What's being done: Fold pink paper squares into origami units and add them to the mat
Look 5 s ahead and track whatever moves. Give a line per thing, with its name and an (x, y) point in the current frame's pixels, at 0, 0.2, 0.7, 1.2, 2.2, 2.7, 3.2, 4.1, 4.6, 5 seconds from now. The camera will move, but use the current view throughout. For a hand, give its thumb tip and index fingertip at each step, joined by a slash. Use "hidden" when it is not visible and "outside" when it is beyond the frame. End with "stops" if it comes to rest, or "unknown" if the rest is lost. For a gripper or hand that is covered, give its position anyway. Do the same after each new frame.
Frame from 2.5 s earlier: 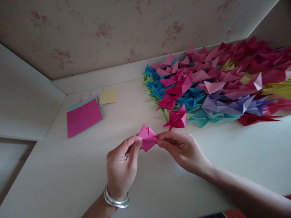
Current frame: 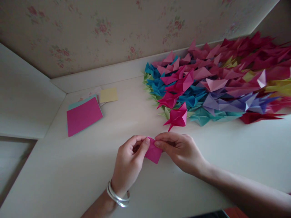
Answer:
folded pink origami unit: (154, 151) (153, 155) (147, 153) (149, 157) (157, 156) (158, 153) (152, 156) (155, 141) (154, 140) (154, 147)
left hand: (149, 139)/(151, 139) (150, 141)/(152, 139) (144, 138)/(143, 136) (146, 141)/(146, 139) (154, 145)/(155, 141) (155, 143)/(156, 141) (149, 141)/(148, 138) (143, 137)/(150, 138) (147, 141)/(152, 148) (150, 146)/(153, 145)
right hand: (156, 142)/(153, 144) (155, 144)/(152, 145) (155, 146)/(152, 143) (153, 149)/(151, 141) (148, 164)/(147, 139) (149, 165)/(148, 141) (154, 144)/(150, 143) (161, 141)/(158, 146) (158, 142)/(158, 151) (160, 146)/(152, 147)

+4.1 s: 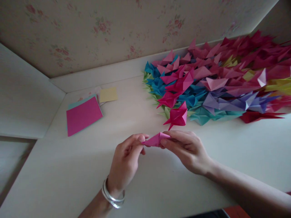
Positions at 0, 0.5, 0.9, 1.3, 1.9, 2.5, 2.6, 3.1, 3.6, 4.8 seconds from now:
folded pink origami unit: (155, 140) (154, 139) (155, 146) (157, 154) (160, 151) (155, 149) (154, 150) (155, 154) (159, 151) (158, 146)
left hand: (143, 136)/(150, 138) (147, 140)/(152, 147) (150, 146)/(153, 144) (149, 149)/(153, 149) (152, 153)/(156, 145) (152, 144)/(155, 153) (152, 146)/(153, 156) (151, 146)/(152, 156) (150, 144)/(150, 143) (151, 147)/(154, 147)
right hand: (161, 140)/(158, 145) (159, 141)/(159, 150) (160, 145)/(152, 146) (163, 148)/(157, 147) (169, 142)/(166, 147) (157, 144)/(153, 148) (156, 145)/(152, 147) (154, 143)/(154, 156) (160, 138)/(152, 133) (157, 131)/(151, 137)

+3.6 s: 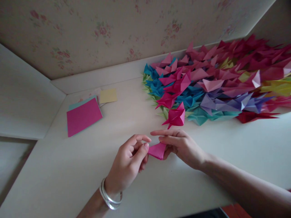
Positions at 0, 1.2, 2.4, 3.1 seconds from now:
folded pink origami unit: (157, 151) (157, 146) (156, 144) (153, 144)
left hand: (149, 143)/(149, 143) (150, 147)/(152, 147) (152, 148)/(155, 140) (146, 143)/(152, 141)
right hand: (159, 138)/(150, 133) (156, 131)/(150, 137) (157, 133)/(148, 143) (160, 142)/(153, 139)

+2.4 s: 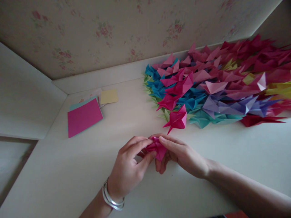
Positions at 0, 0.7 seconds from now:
left hand: (153, 152)/(156, 144) (147, 146)/(152, 145)
right hand: (158, 136)/(148, 146) (160, 146)/(153, 142)

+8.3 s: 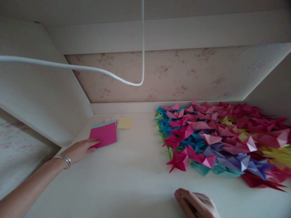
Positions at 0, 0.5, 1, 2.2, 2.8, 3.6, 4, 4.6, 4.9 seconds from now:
pink paper square: (104, 135) hidden hidden (104, 135) (104, 129) (103, 117) (147, 157) (151, 176) (149, 174)

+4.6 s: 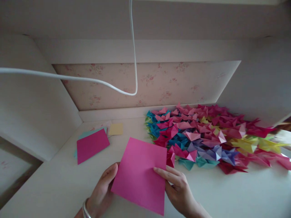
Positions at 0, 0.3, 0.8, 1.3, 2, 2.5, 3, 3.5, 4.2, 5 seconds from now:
pink paper square: (141, 175) (139, 174) (147, 174) (142, 175) (144, 193) (151, 183) (148, 184) (143, 188) (141, 171) (146, 188)
pink paper square: hidden hidden (130, 188) (122, 155) (98, 147) stops
left hand: (120, 165)/(127, 168) (122, 172)/(126, 175) (130, 178)/(134, 179) (121, 170)/(125, 167) (87, 153)/(86, 151) (127, 191)/(133, 170) (122, 190)/(130, 177) (120, 180)/(126, 178) (124, 181)/(125, 182) (141, 186)/(144, 172)
right hand: (163, 175)/(151, 170) (160, 179)/(149, 173) (158, 177)/(148, 171) (161, 176)/(151, 168) (157, 184)/(148, 175) (160, 181)/(155, 166) (161, 182)/(157, 164) (162, 184)/(152, 174) (158, 177)/(158, 191) (158, 172)/(156, 174)

